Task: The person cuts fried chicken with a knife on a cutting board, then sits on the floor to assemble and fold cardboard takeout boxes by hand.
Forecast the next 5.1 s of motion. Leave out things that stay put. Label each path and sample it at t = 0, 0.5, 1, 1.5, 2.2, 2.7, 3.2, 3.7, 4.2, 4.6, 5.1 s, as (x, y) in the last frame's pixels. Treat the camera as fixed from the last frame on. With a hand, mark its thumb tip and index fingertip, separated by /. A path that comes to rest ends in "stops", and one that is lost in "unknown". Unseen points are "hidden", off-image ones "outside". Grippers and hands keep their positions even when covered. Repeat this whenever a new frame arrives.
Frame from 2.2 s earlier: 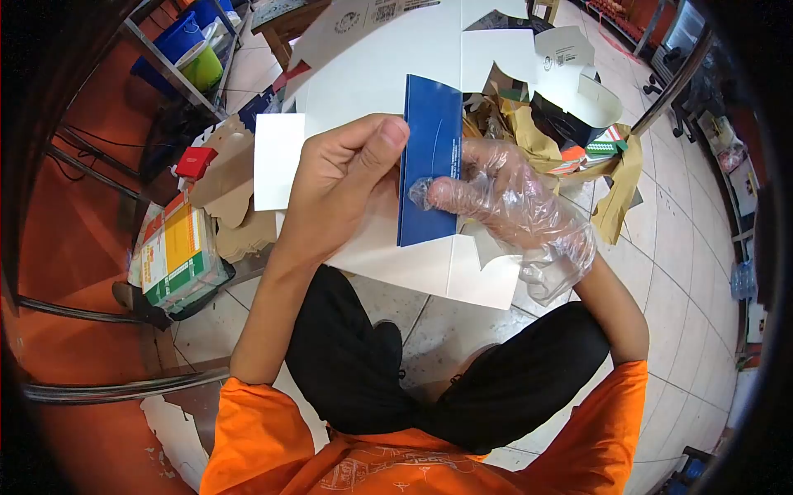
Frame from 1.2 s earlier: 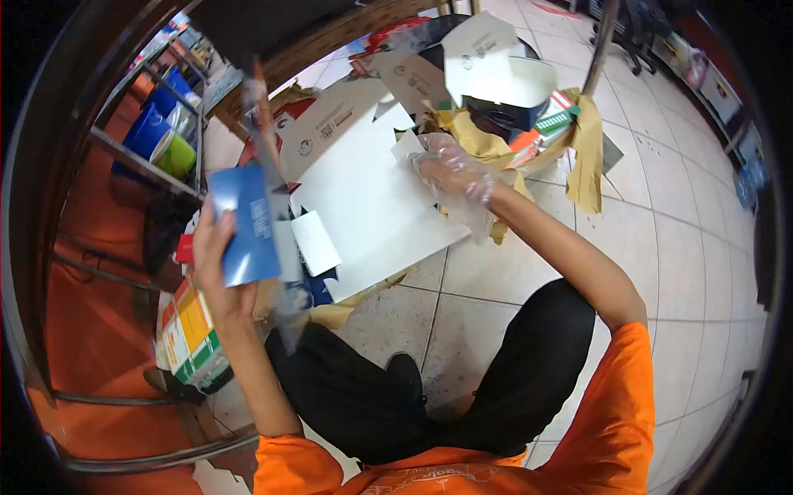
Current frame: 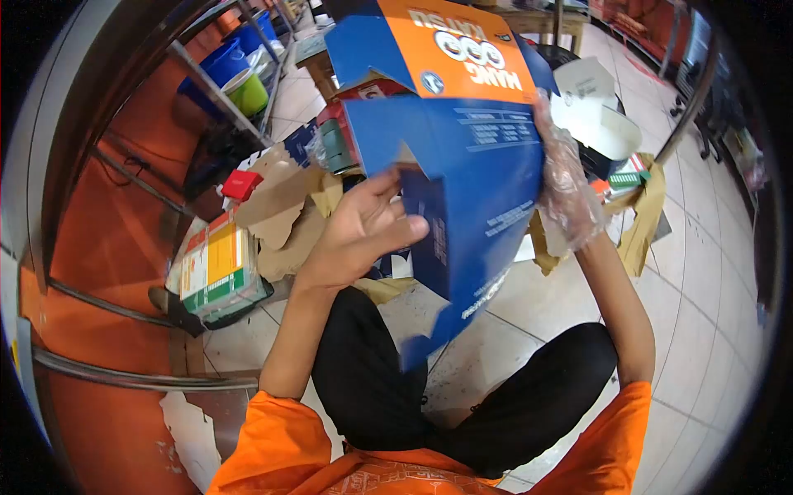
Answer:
blue and orange takeout box: (471, 173) (445, 200) (459, 170) (378, 154) (404, 112) (383, 119) (399, 117) (424, 177) (397, 236) (447, 136) (373, 138)
left hand: (421, 211)/(421, 156) (375, 184)/(398, 165) (380, 182)/(406, 163) (302, 149)/(337, 144) (328, 139)/(342, 121) (335, 134)/(344, 122) (378, 170)/(380, 139) (368, 194)/(377, 155) (369, 194)/(370, 150) (246, 156)/(329, 127) (315, 151)/(341, 142)
right hand: (540, 98)/(510, 115) (488, 125)/(473, 159) (521, 118)/(491, 146) (391, 322)/(342, 245) (491, 164)/(507, 96) (439, 199)/(455, 154) (451, 147)/(458, 107) (438, 144)/(453, 128) (407, 290)/(391, 191) (546, 115)/(543, 100) (402, 251)/(387, 174)

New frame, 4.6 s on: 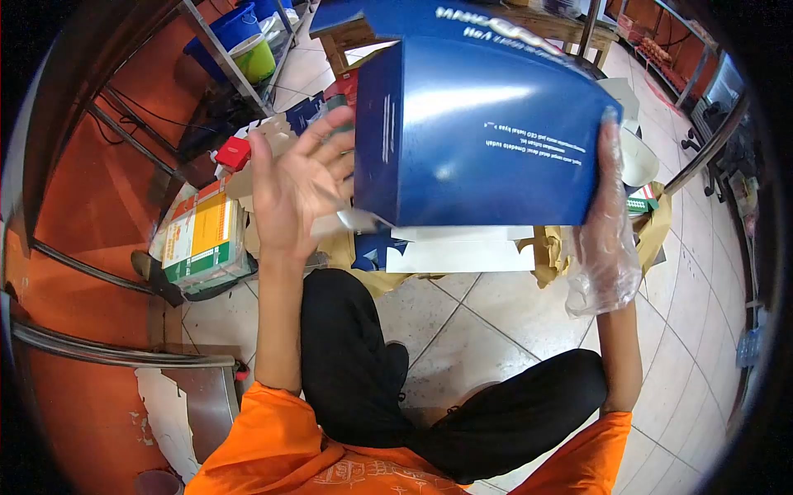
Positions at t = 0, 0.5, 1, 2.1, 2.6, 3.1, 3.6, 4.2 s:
blue and orange takeout box: (477, 136) (399, 125) (457, 114) (383, 191) (391, 152) (509, 197) (471, 204) (656, 118)
left hand: (244, 128)/(345, 105) (327, 132)/(357, 124) (338, 145)/(365, 139) (313, 184)/(324, 151) (407, 226)/(403, 189) (445, 242)/(417, 139) (441, 275)/(454, 183) (438, 239)/(448, 221)
right hand: (595, 139)/(582, 117) (417, 263)/(415, 174) (444, 241)/(410, 201) (440, 292)/(443, 211) (444, 239)/(455, 190) (518, 153)/(531, 138) (464, 244)/(476, 195) (638, 128)/(643, 126)

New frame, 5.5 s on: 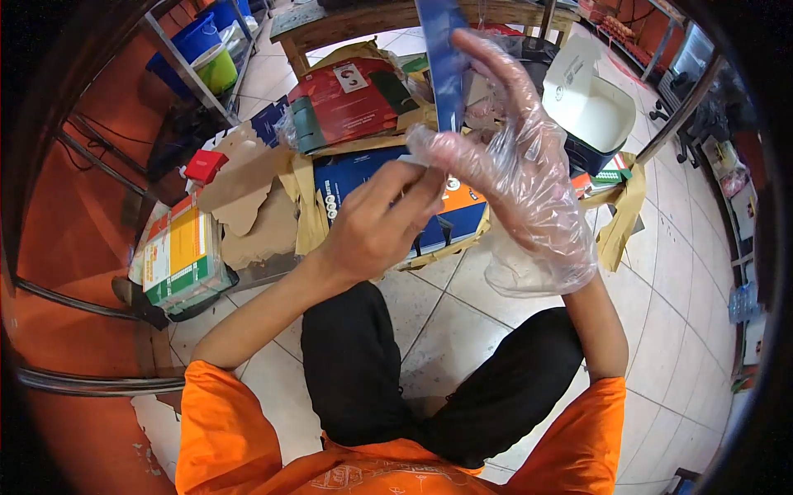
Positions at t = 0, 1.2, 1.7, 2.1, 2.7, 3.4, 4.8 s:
blue and orange takeout box: (444, 93) (391, 124) (423, 93) (406, 112) (409, 133) (398, 213) (418, 145)
left hand: (436, 202)/(440, 168) (370, 93)/(390, 90) (446, 135)/(466, 115) (395, 109)/(438, 138) (368, 133)/(399, 118) (370, 143)/(384, 126) (348, 115)/(370, 94)
right hand: (427, 149)/(466, 48) (449, 198)/(429, 149) (447, 161)/(460, 136) (433, 167)/(465, 167) (487, 122)/(504, 75) (425, 225)/(427, 183) (436, 206)/(506, 147)

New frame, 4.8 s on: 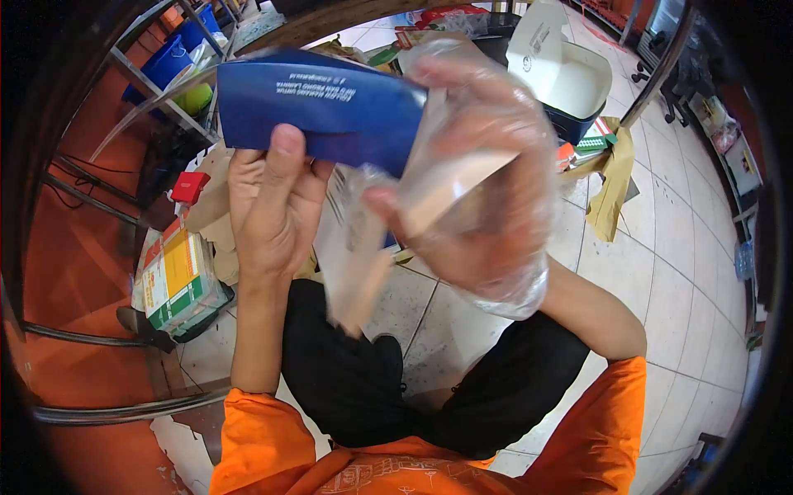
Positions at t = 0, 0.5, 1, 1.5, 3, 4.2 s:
blue and orange takeout box: (341, 142) (338, 148) (345, 136) (354, 130) (567, 47) hidden
left hand: (270, 127)/(290, 101) (292, 132)/(316, 121) (289, 127)/(337, 108) (320, 143)/(354, 136) (370, 341)/(372, 271) outside/(288, 491)
right hand: (369, 203)/(421, 127) (373, 211)/(344, 161) (385, 180)/(348, 153) (384, 180)/(371, 146) (542, 74)/(542, 55) (480, 94)/(492, 85)

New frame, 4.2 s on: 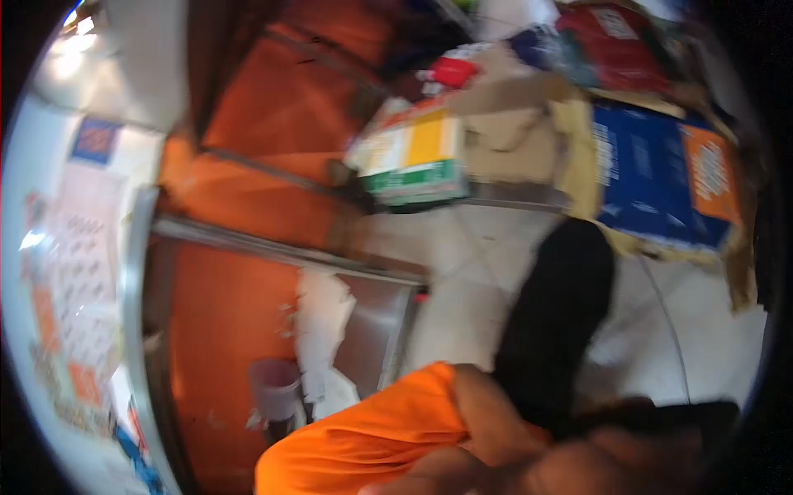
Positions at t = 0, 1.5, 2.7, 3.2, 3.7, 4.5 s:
flat blue and orange box blank: (659, 176) (659, 176) (666, 186) (629, 22) (670, 74) (691, 66)
left hand: (418, 480)/outside (632, 181)/(635, 169) (652, 215)/(658, 205) (564, 2)/outside (634, 153)/(597, 98) (610, 71)/(593, 71)

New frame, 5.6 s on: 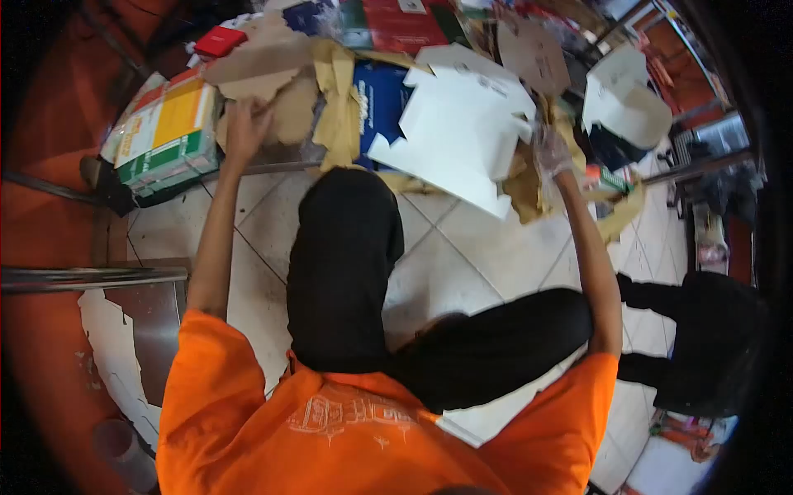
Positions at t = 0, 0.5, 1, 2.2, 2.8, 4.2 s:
brown kraft box blank: (260, 68) (265, 55) (428, 77) (525, 162) (522, 42) (500, 21)
left hand: (272, 128)/(262, 119) (245, 67)/(246, 61) outside (632, 124)/(549, 28) (558, 38)/(547, 22) (562, 41)/(551, 35)
right hand: (531, 140)/(536, 137) (544, 118)/(548, 102) (572, 82)/(603, 43) (599, 152)/(623, 128) (582, 137)/(603, 121) (580, 82)/(595, 84)

